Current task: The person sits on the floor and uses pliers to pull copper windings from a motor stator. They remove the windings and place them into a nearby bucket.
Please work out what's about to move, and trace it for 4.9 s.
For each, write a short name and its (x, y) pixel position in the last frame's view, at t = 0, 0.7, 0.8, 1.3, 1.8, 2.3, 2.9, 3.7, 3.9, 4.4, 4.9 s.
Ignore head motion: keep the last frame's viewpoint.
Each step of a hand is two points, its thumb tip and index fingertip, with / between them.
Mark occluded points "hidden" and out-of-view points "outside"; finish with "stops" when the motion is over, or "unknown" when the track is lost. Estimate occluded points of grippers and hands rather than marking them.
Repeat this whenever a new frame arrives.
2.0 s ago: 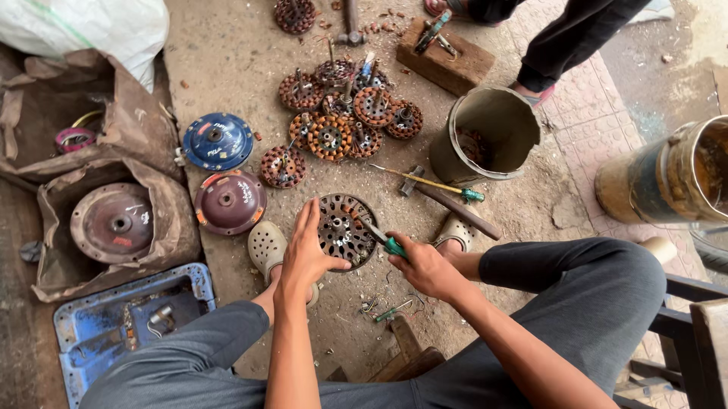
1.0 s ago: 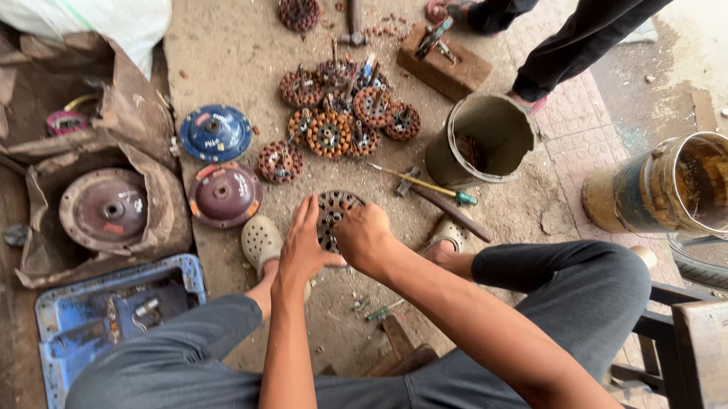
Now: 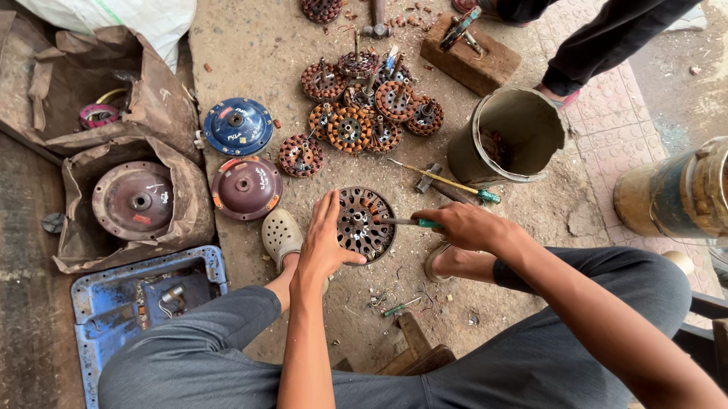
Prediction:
green-handled pliers: (414, 223) (411, 218) (409, 220) (401, 223) (396, 284) (517, 151) (453, 212) (420, 214) (396, 225) (408, 233) (400, 232)
small copper coil: (377, 220) (376, 218) (375, 219) (370, 221) (366, 262) (526, 110) hidden hidden hidden hidden hidden
right hand: (433, 228)/(414, 214) (431, 221)/(411, 210) (429, 216)/(414, 212) (419, 223)/(420, 227) (394, 293)/(396, 292) (505, 168)/(510, 153) (456, 228)/(449, 205) (429, 232)/(393, 209) (403, 235)/(402, 234) (410, 245)/(413, 233) (419, 241)/(420, 242)

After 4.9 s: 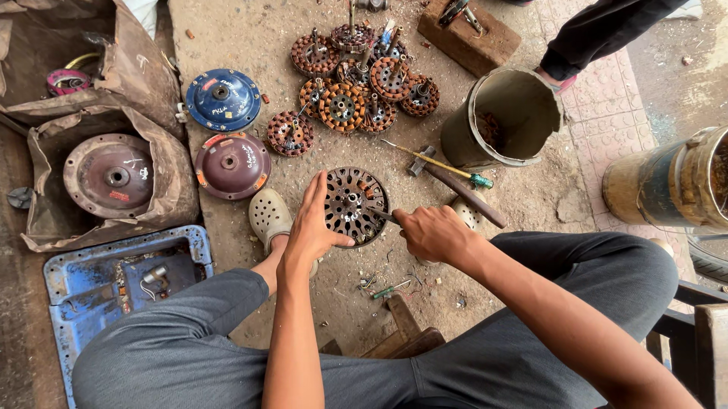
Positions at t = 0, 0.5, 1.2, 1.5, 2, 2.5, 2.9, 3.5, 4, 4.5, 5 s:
green-handled pliers: (394, 218) (393, 223) (432, 212) (451, 207) (427, 240) (405, 233) (389, 223) (383, 249) (407, 218) (405, 225) (495, 170)
small copper coil: hidden hidden (372, 193) (372, 193) (372, 199) (371, 204) (365, 203) (374, 208) (378, 203) (392, 181) (500, 146)
left hand: (349, 247)/(320, 169) (349, 246)/(320, 169) (347, 247)/(325, 168) (359, 222)/(334, 169) (350, 194)/(343, 183) (356, 208)/(341, 174) (347, 197)/(327, 167) (341, 200)/(333, 166) stops
right hand: (413, 227)/(413, 229) (405, 233)/(413, 232) (420, 230)/(420, 229) (443, 221)/(440, 215) (429, 253)/(420, 227) (418, 252)/(406, 230) (404, 243)/(402, 225) (374, 248)/(366, 255) (408, 235)/(410, 230) (411, 230)/(394, 242) (501, 181)/(515, 159)

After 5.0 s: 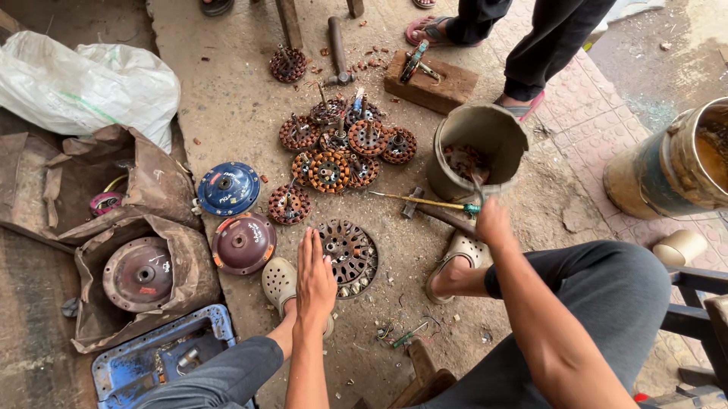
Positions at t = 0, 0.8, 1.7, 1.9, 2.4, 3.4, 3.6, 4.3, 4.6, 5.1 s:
green-handled pliers: (480, 199) (391, 258) (391, 254) (392, 254) (391, 257) (388, 263) (377, 260) (403, 251) (483, 179) (496, 226)
small copper coil: hidden (356, 252) (357, 253) (358, 250) (355, 251) (356, 262) (345, 253) (376, 224) (478, 149) hidden
right hand: (488, 209)/(496, 185) (412, 273)/(387, 249) (410, 254)/(414, 258) (412, 253)/(417, 257) (420, 267)/(419, 268) (405, 263)/(396, 253) (402, 261)/(403, 264) (395, 269)/(400, 268) (482, 203)/(485, 166) (500, 233)/(501, 221)

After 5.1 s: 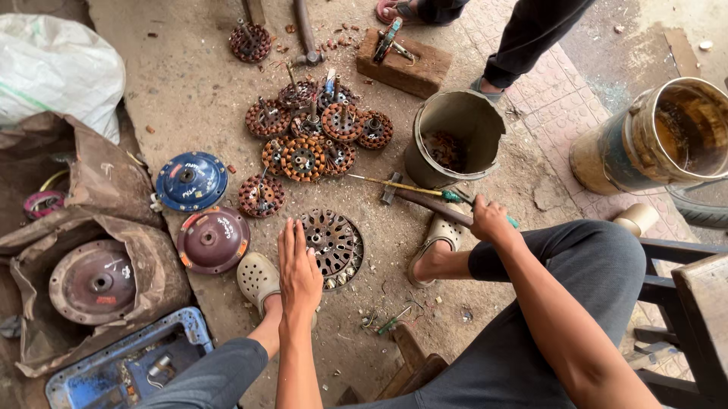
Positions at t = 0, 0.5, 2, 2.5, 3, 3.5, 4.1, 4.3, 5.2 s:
green-handled pliers: (475, 210) (384, 234) (379, 257) (370, 254) (389, 286) (368, 252) hidden hidden (366, 267)
left hand: (309, 249)/(295, 220) (308, 249)/(294, 219) (311, 247)/(297, 219) (310, 247)/(296, 217) (311, 248)/(296, 218) (308, 246)/(294, 216) (308, 246)/(294, 216) (306, 244)/(296, 214) (320, 244)/(311, 223)
right hand: (480, 217)/(480, 205) (409, 248)/(354, 233) (402, 261)/(362, 247) (394, 259)/(360, 236) (400, 291)/(375, 279) (383, 259)/(345, 238) (355, 269)/(360, 270) (339, 259)/(343, 255) (364, 285)/(350, 248)

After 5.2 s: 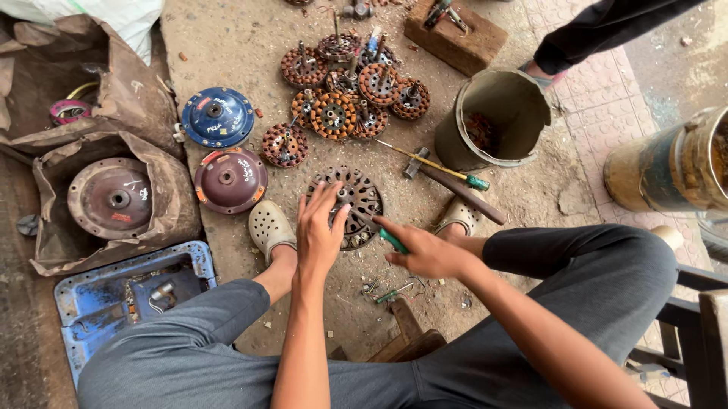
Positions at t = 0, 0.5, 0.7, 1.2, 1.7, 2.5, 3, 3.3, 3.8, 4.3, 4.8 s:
green-handled pliers: (389, 236) (365, 231) (355, 229) (425, 208) (419, 244) (383, 231) (374, 233) (376, 239) (379, 230) (402, 222) (432, 254)
left hand: (346, 206)/(339, 183) (343, 204)/(342, 190) (351, 214)/(346, 194) (349, 199)/(343, 188) (346, 204)/(340, 200) (342, 213)/(339, 190) (345, 206)/(345, 196) (343, 207)/(343, 197) (342, 207)/(343, 192) (343, 203)/(338, 199) (352, 206)/(335, 196)
right hand: (384, 253)/(375, 215) (368, 252)/(366, 235) (370, 243)/(361, 232) (420, 237)/(424, 182) (406, 260)/(416, 226) (405, 247)/(381, 218) (400, 253)/(381, 226) (395, 249)/(378, 221) (375, 225)/(376, 226) (409, 238)/(399, 195) (431, 255)/(425, 246)

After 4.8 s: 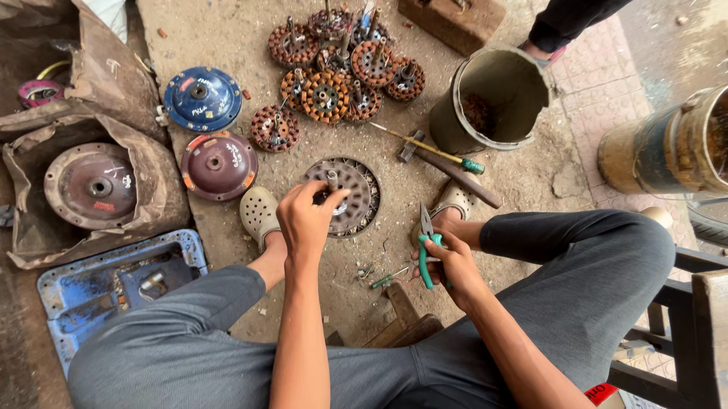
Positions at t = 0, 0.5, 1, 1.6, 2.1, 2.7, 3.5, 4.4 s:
green-handled pliers: (429, 240) (411, 205) (425, 223) (443, 213) (418, 220) (451, 247) (415, 292) (463, 244)
slotted metal stator with shaft: (338, 197) (350, 192) (343, 188) (332, 188) (338, 235) (361, 233) (395, 218) (209, 189)
left hand: (345, 192)/(327, 183) (345, 196)/(336, 183) (354, 200)/(348, 185) (313, 201)/(300, 197) (330, 245)/(324, 218) (354, 239)/(344, 228) (354, 215)/(357, 217) (157, 198)/(149, 197)
right hand: (428, 240)/(421, 232) (402, 229)/(404, 182) (408, 238)/(419, 197) (431, 234)/(425, 223) (449, 238)/(445, 207) (443, 260)/(447, 232) (406, 311)/(408, 298) (453, 257)/(445, 252)

